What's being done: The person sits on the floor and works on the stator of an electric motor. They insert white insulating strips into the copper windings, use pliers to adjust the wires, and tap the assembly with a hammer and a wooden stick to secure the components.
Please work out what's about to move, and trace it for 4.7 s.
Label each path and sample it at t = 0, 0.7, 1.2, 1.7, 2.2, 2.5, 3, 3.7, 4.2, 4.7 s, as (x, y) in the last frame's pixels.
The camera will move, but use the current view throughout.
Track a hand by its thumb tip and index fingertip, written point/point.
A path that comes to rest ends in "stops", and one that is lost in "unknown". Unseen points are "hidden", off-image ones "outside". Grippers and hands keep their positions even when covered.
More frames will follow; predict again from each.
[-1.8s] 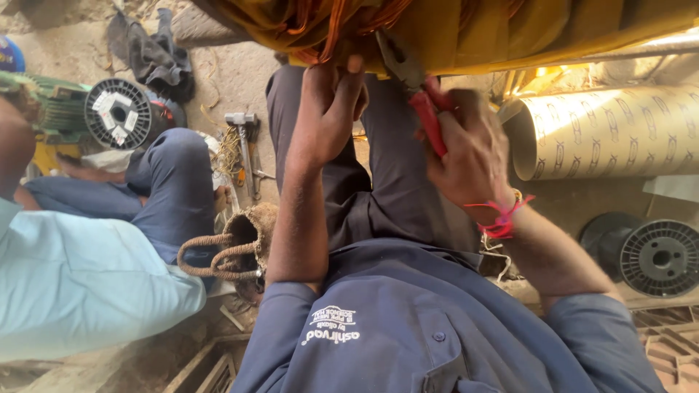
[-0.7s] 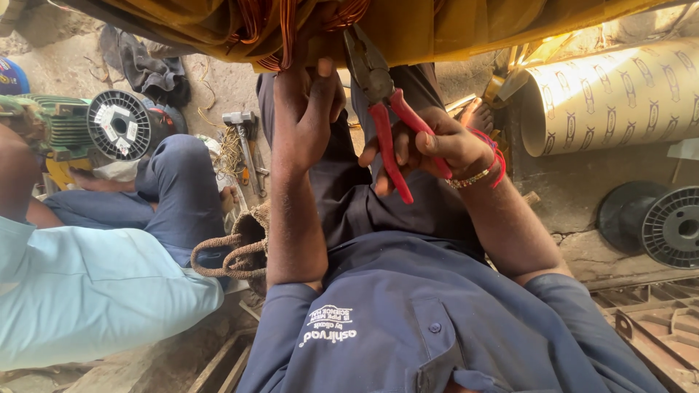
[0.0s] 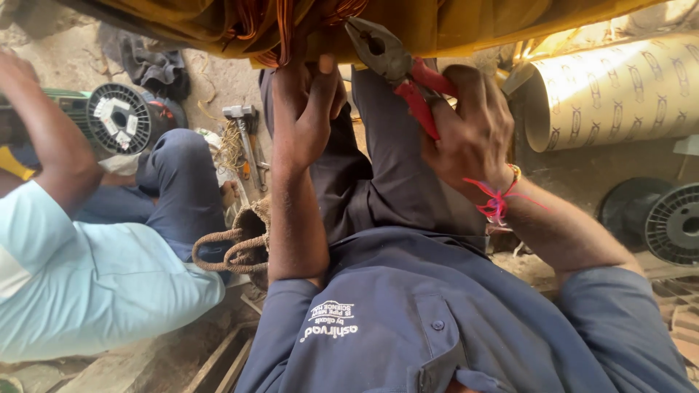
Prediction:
red-handled pliers: (406, 76) (393, 91) (394, 79) (396, 126) (396, 86) (397, 82) (406, 80) (407, 76) (413, 72) (435, 92)
left hand: (331, 58)/(333, 29) (335, 58)/(337, 46) (333, 59)/(336, 55) (333, 56)/(333, 44) (330, 59)/(329, 36) (333, 56)/(334, 51) (332, 55)/(334, 59) (338, 53)/(339, 44) (391, 105)/(342, 73) (427, 116)/(423, 101)
right hand: (417, 122)/(430, 104) (436, 135)/(405, 153) (397, 127)/(406, 110) (449, 164)/(391, 146) (447, 123)/(416, 141) (437, 128)/(413, 138) (443, 129)/(416, 130) (434, 124)/(419, 121) (411, 102)/(437, 100) (441, 147)/(437, 89)

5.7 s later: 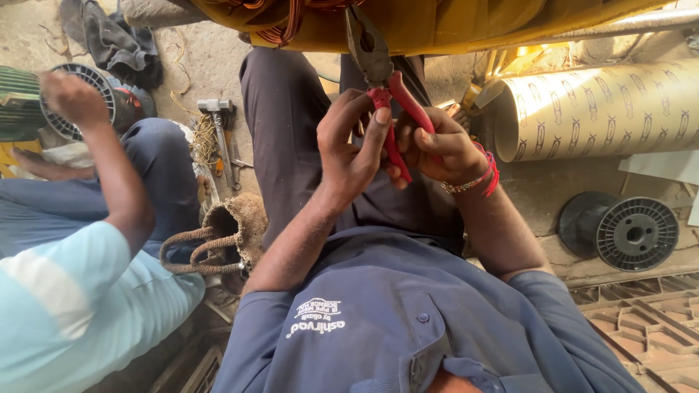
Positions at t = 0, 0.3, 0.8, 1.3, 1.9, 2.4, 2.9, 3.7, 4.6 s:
red-handled pliers: (384, 87) (390, 84) (387, 110) (395, 84) (408, 98) (451, 207) (481, 163) (467, 181) hidden
left hand: (382, 108)/(381, 100) (341, 78)/(313, 38) (328, 66)/(307, 16) (329, 63)/(304, 10) (327, 54)/(306, 16) (323, 48)/(309, 14) (323, 70)/(307, 38) (343, 20)/outside (335, 19)/outside
right hand: (428, 132)/(404, 145) (401, 145)/(402, 133) (417, 167)/(389, 119) (437, 136)/(405, 139) (417, 161)/(419, 156) (445, 242)/(448, 241) (466, 168)/(462, 172) (486, 143)/(493, 134) outside

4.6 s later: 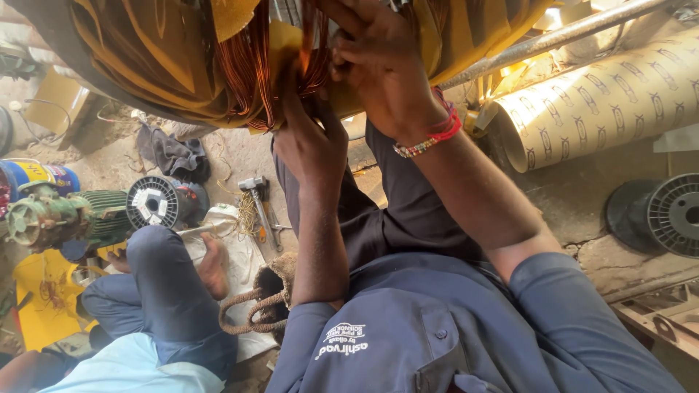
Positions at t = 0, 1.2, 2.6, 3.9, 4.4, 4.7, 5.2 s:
left hand: (316, 93)/(286, 70) (301, 128)/(233, 149) (363, 125)/(350, 97) (347, 88)/(327, 61) (354, 82)/(331, 72) (360, 78)/(332, 76) (348, 91)/(334, 76)
right hand: (347, 43)/outside (328, 86)/(317, 68) (363, 67)/(357, 40) (360, 90)/(362, 49) (361, 86)/(369, 44) (359, 88)/(360, 43) (363, 91)/(357, 59)

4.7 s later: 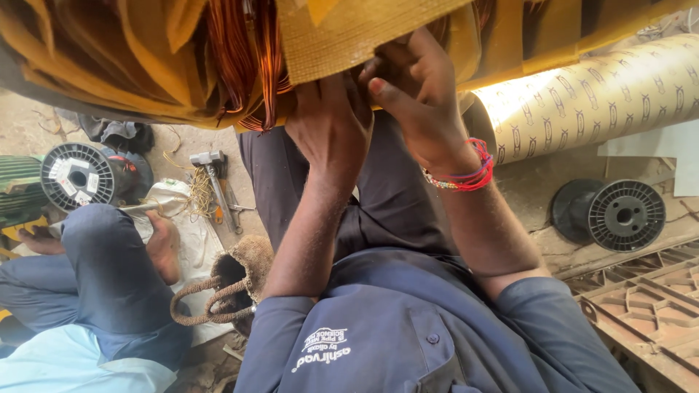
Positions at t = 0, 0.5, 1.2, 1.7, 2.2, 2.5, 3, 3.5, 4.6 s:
left hand: (366, 68)/(334, 61) (349, 79)/(336, 61) (366, 52)/(342, 33) (350, 105)/(331, 54) (309, 100)/(303, 65) (304, 94)/(301, 62) (312, 114)/(309, 102) (354, 78)/(336, 28) (346, 62)/(332, 41)
right hand: (372, 84)/(377, 29) (368, 83)/(368, 46) (376, 51)/(375, 16) (375, 69)/(384, 32) (356, 78)/(357, 65) (340, 79)/(349, 70) (339, 84)/(344, 65) (369, 53)/(363, 27) (365, 59)/(380, 14)

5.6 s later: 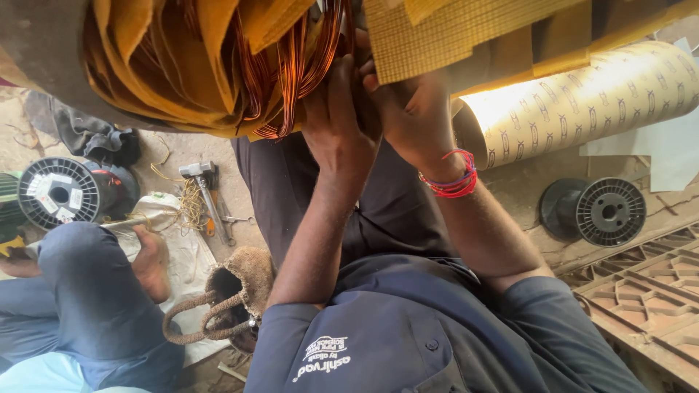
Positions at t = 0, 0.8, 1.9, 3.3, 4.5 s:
left hand: (360, 76)/(342, 54) (355, 81)/(334, 53) (351, 73)/(331, 48) (341, 84)/(327, 51) (369, 51)/(355, 32)
right hand: (368, 77)/(363, 59) (369, 85)/(370, 49) (369, 81)/(370, 44) (360, 88)/(364, 47) (368, 47)/(361, 24)

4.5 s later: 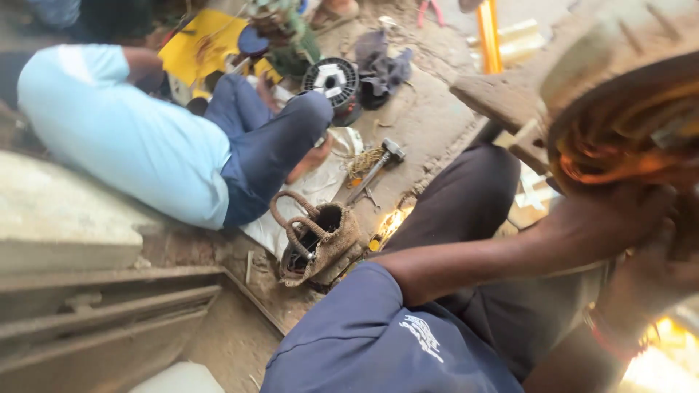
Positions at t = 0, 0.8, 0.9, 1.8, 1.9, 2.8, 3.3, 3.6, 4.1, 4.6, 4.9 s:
left hand: (649, 218)/(657, 198) (636, 241)/(665, 203) (618, 238)/(651, 200) (612, 222)/(643, 188) (612, 221)/(644, 188) (617, 230)/(632, 202) (613, 227)/(644, 193) (616, 222)/(658, 194) (622, 221)/(659, 192) (626, 212)/(653, 198) (623, 214)/(650, 199)
right hand: (665, 215)/(679, 197) (663, 223)/(692, 208) (650, 231)/(682, 218) (635, 232)/(685, 220) (634, 231)/(684, 220) (625, 245)/(686, 230) (640, 234)/(683, 215) (655, 237)/(689, 215) (656, 239)/outside (659, 236)/(693, 222) (657, 238)/outside

